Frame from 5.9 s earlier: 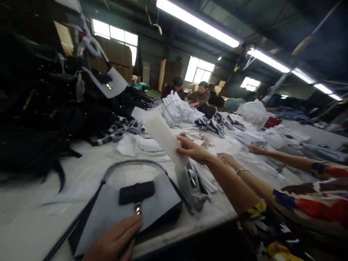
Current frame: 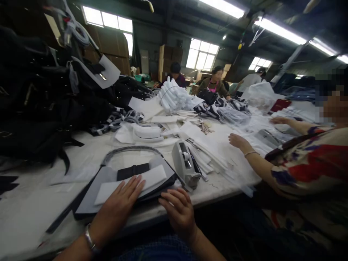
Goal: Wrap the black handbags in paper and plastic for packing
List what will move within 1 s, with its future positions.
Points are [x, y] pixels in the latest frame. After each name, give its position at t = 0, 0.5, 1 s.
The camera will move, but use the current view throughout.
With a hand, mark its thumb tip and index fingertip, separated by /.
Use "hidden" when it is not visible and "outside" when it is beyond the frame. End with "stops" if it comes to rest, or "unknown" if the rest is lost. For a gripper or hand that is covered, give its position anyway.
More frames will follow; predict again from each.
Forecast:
right hand: [169, 203]/[159, 199] [172, 185]/[168, 191] [165, 195]/[162, 199]

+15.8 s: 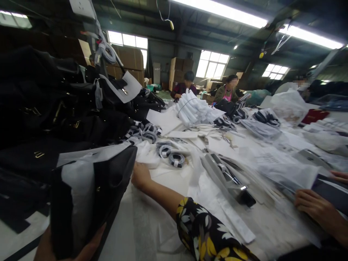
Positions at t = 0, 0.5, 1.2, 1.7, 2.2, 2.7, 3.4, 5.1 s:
black handbag with paper-covered flap: hidden hidden [113, 191] [118, 195] [124, 195] [122, 196] [139, 218] hidden
white tissue paper strip: [195, 178] [195, 178] [189, 203] [190, 213] [190, 213] [196, 215] [195, 214] [220, 250]

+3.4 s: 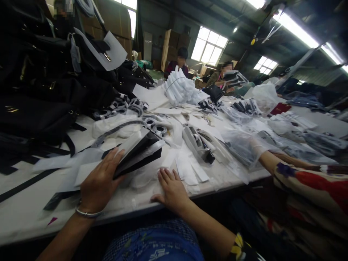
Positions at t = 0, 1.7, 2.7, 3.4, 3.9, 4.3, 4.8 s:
black handbag with paper-covered flap: [122, 159] hidden [114, 148] [118, 148] [119, 151] [122, 153] [115, 167]
white rectangular foam pad: [111, 157] hidden hidden hidden [110, 140] [113, 143] [110, 163]
white tissue paper strip: [167, 162] [175, 163] [167, 171] stops
clear plastic strip: [129, 184] [129, 184] [129, 184] [129, 184] [133, 187] [142, 212] [140, 215]
right hand: [154, 201]/[158, 177] [176, 183]/[171, 173] [155, 184]/[159, 188] [138, 157]/[135, 151] [145, 193]/[143, 186] [148, 192]/[147, 177] [138, 190]/[132, 185]

